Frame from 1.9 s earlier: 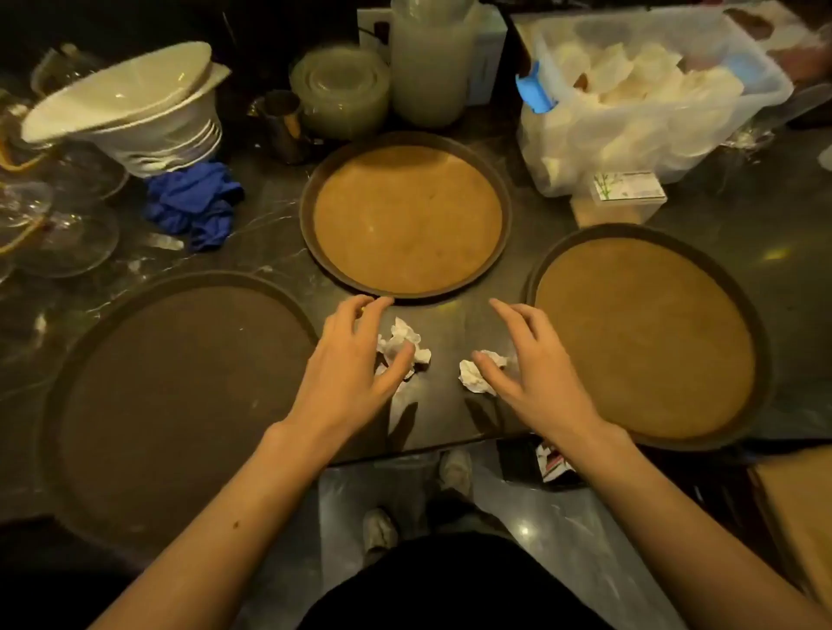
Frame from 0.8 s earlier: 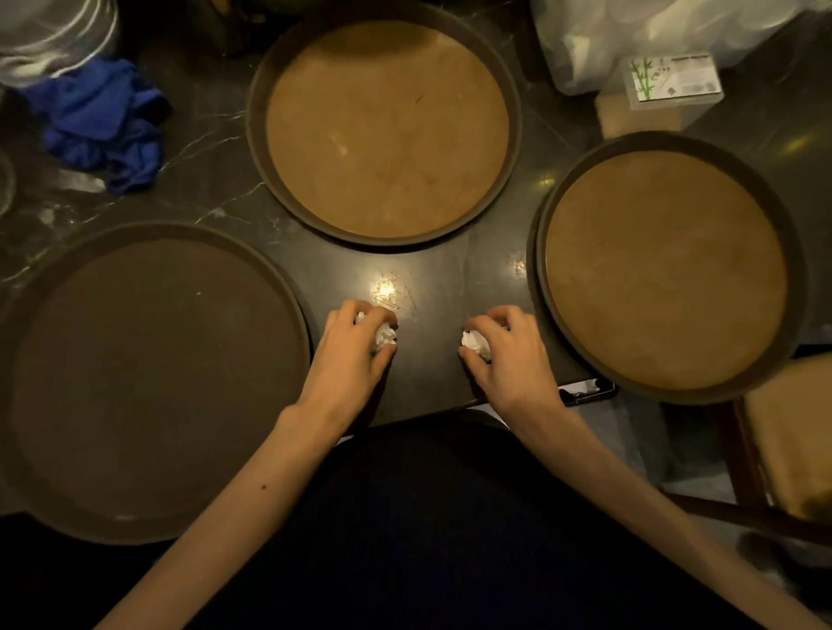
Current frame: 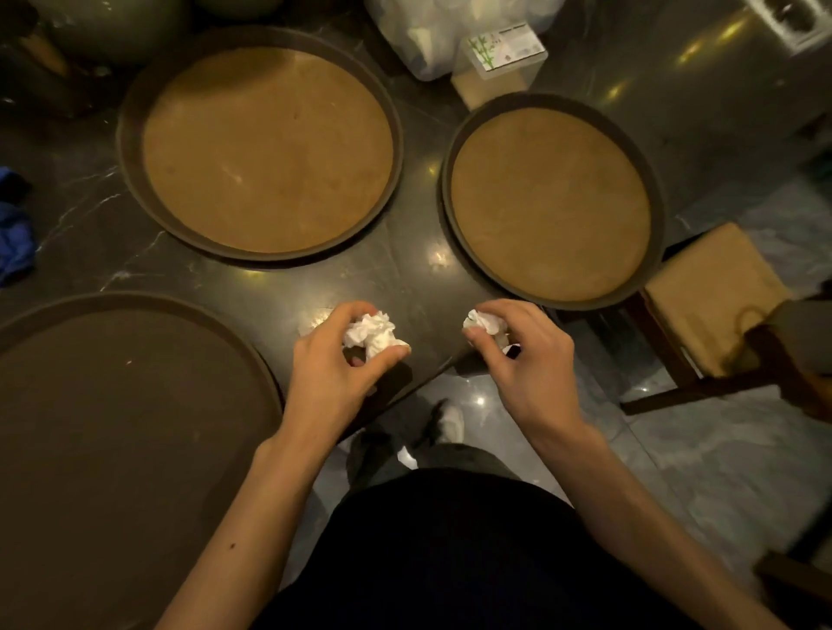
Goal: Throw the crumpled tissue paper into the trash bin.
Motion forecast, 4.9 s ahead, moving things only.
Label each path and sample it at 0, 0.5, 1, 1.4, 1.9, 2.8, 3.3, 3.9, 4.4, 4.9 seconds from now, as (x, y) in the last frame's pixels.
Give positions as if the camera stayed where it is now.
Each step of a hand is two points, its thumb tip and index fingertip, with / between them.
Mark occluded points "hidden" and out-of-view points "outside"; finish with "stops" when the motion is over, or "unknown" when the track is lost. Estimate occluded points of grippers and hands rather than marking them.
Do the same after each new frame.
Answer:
crumpled white tissue: (374, 334) (621, 404) outside (808, 417) (757, 360) (628, 350) (542, 349) (519, 344) (529, 341) (529, 341)
crumpled white tissue: (485, 325) (721, 424) outside outside outside (663, 338) (578, 334) (550, 332) stops
left hand: (411, 352)/(388, 322) (633, 427)/(629, 382) outside (803, 433)/(814, 404) (759, 378)/(756, 353) (632, 354)/(613, 343) (547, 349)/(528, 343) (522, 346)/(507, 341) (520, 344)/(507, 339) (541, 344)/(528, 343)
right hand: (475, 329)/(482, 314) (697, 424)/(712, 397) outside outside (810, 384)/(811, 370) (644, 341)/(640, 332) (567, 338)/(564, 329) (538, 336)/(537, 325) (537, 338)/(538, 323) (563, 340)/(561, 329)

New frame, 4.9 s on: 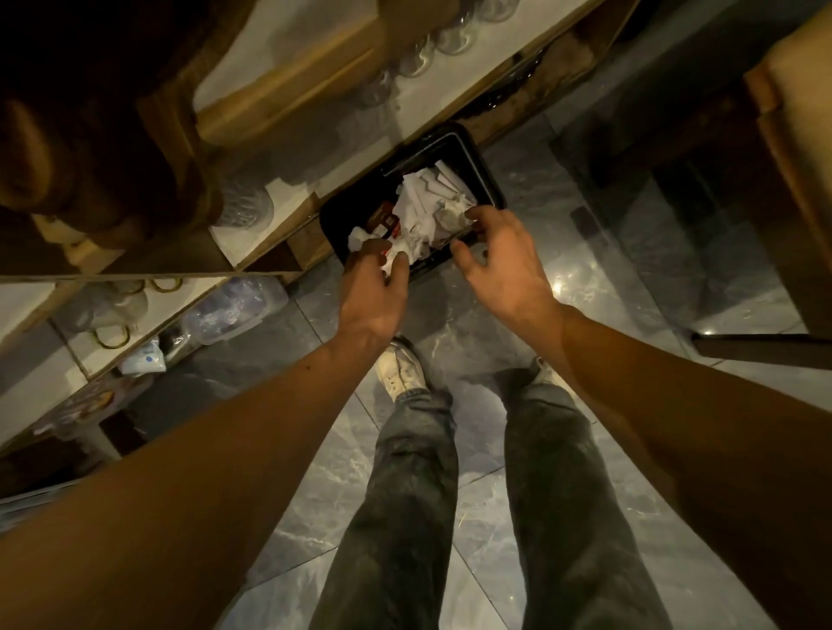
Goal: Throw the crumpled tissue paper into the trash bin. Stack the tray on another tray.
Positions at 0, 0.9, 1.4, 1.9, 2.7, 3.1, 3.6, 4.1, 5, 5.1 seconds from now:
left hand: (401, 253)/(390, 247) outside/(238, 597) unknown
right hand: (456, 241)/(467, 213) outside/(458, 479) unknown

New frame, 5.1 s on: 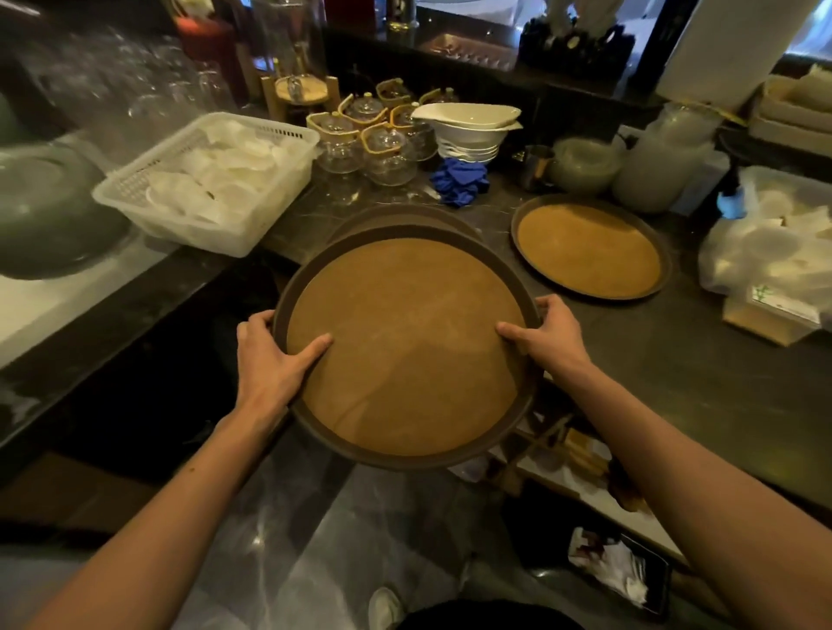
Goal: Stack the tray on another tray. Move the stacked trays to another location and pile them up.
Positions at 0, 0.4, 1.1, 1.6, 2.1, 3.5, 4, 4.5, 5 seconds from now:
round tan tray with dark rim: (406, 346) (407, 315) (409, 273) (405, 269) (405, 269) (399, 264) stops
left hand: (330, 333)/(275, 308) (344, 299)/(297, 281) (359, 258)/(319, 247) (359, 256)/(323, 242) (358, 257)/(324, 243) (408, 279)/(400, 257) (527, 282)/(525, 259) (547, 223)/(545, 207) (544, 212)/(535, 196)
right hand: (496, 322)/(528, 302) (481, 296)/(508, 281) (469, 266)/(494, 258) (468, 264)/(494, 260) (466, 265)/(493, 262) (502, 303)/(517, 292) (595, 319)/(616, 306) (622, 251)/(646, 240) (643, 239)/(669, 232)

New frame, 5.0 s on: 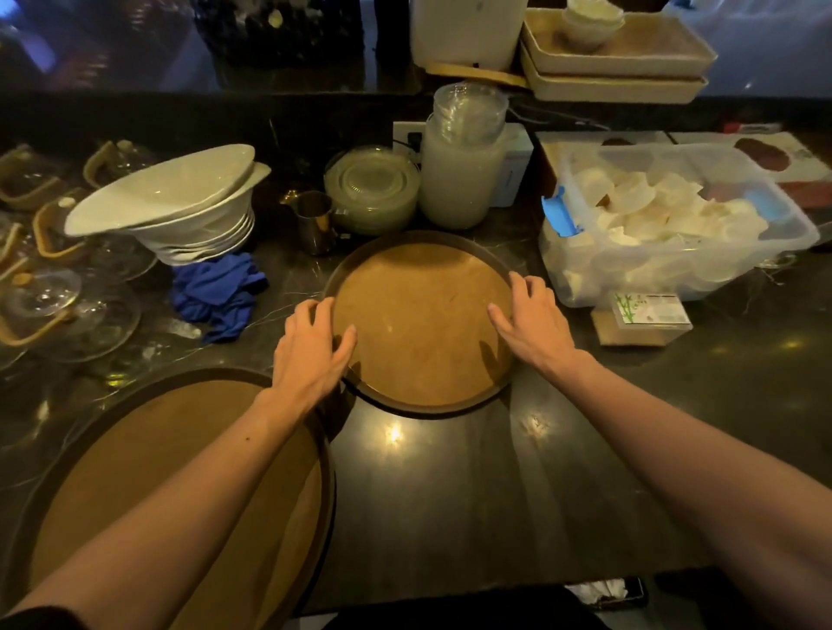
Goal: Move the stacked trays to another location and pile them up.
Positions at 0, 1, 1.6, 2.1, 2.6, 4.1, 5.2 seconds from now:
round tan tray with dark rim: (422, 323) (426, 330) (432, 350) (436, 406) (422, 528) (192, 552) (197, 515)
left hand: (354, 326)/(332, 298) (360, 317)/(318, 305) (348, 336)/(302, 307) (337, 384)/(284, 345) (285, 550)/(206, 507) (38, 596)/outside (67, 552)/(7, 549)
right hand: (491, 302)/(514, 274) (495, 305)/(525, 290) (524, 322)/(557, 307) (551, 378)/(593, 355) (542, 469)/(580, 422) (290, 477)/(331, 429) (277, 446)/(318, 402)

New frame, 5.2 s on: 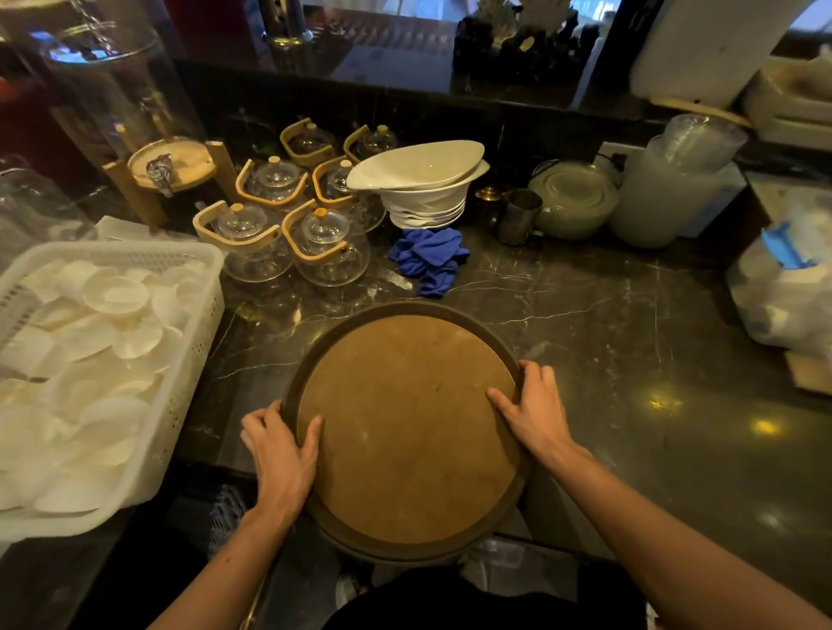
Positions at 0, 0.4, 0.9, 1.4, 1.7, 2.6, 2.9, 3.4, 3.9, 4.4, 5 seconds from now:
round tan tray with dark rim: (408, 427) (406, 428) (408, 429) (407, 425) (408, 425) (355, 519) outside hidden hidden hidden hidden
left hand: (320, 422)/(279, 407) (320, 422)/(279, 407) (318, 420)/(278, 397) (304, 449)/(285, 431) (299, 430)/(280, 425) outside outside unknown
right hand: (488, 389)/(519, 363) (487, 391)/(519, 365) (490, 391)/(518, 357) (498, 388)/(522, 370) (505, 398)/(532, 379) (418, 411)/(414, 362) (313, 585)/(287, 514) outside unknown

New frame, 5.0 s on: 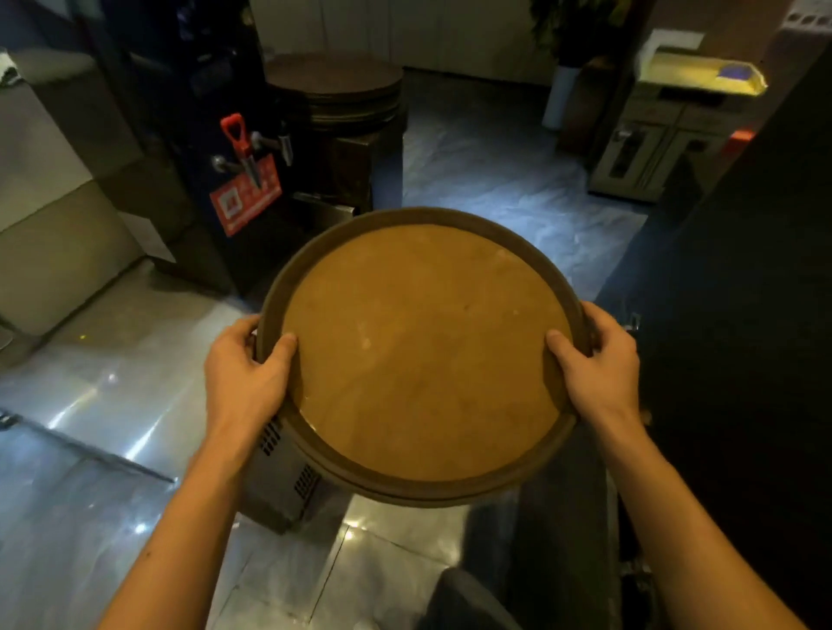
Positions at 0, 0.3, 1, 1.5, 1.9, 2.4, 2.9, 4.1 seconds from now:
round tan tray with dark rim: (424, 352) (433, 227) (412, 81) (365, 60) (355, 70) (345, 70) (337, 76) (340, 44)
left hand: (295, 322)/(275, 300) (327, 216)/(309, 201) (332, 77)/(319, 67) (312, 58)/(301, 68) (307, 68)/(304, 82) (301, 67)/(297, 91) (292, 76)/(283, 102) (341, 69)/(310, 64)
right hand: (550, 317)/(572, 287) (530, 212)/(547, 191) (472, 60)/(483, 44) (414, 40)/(419, 30) (396, 51)/(394, 49) (381, 50)/(383, 52) (376, 51)/(374, 54) (404, 60)/(407, 59)

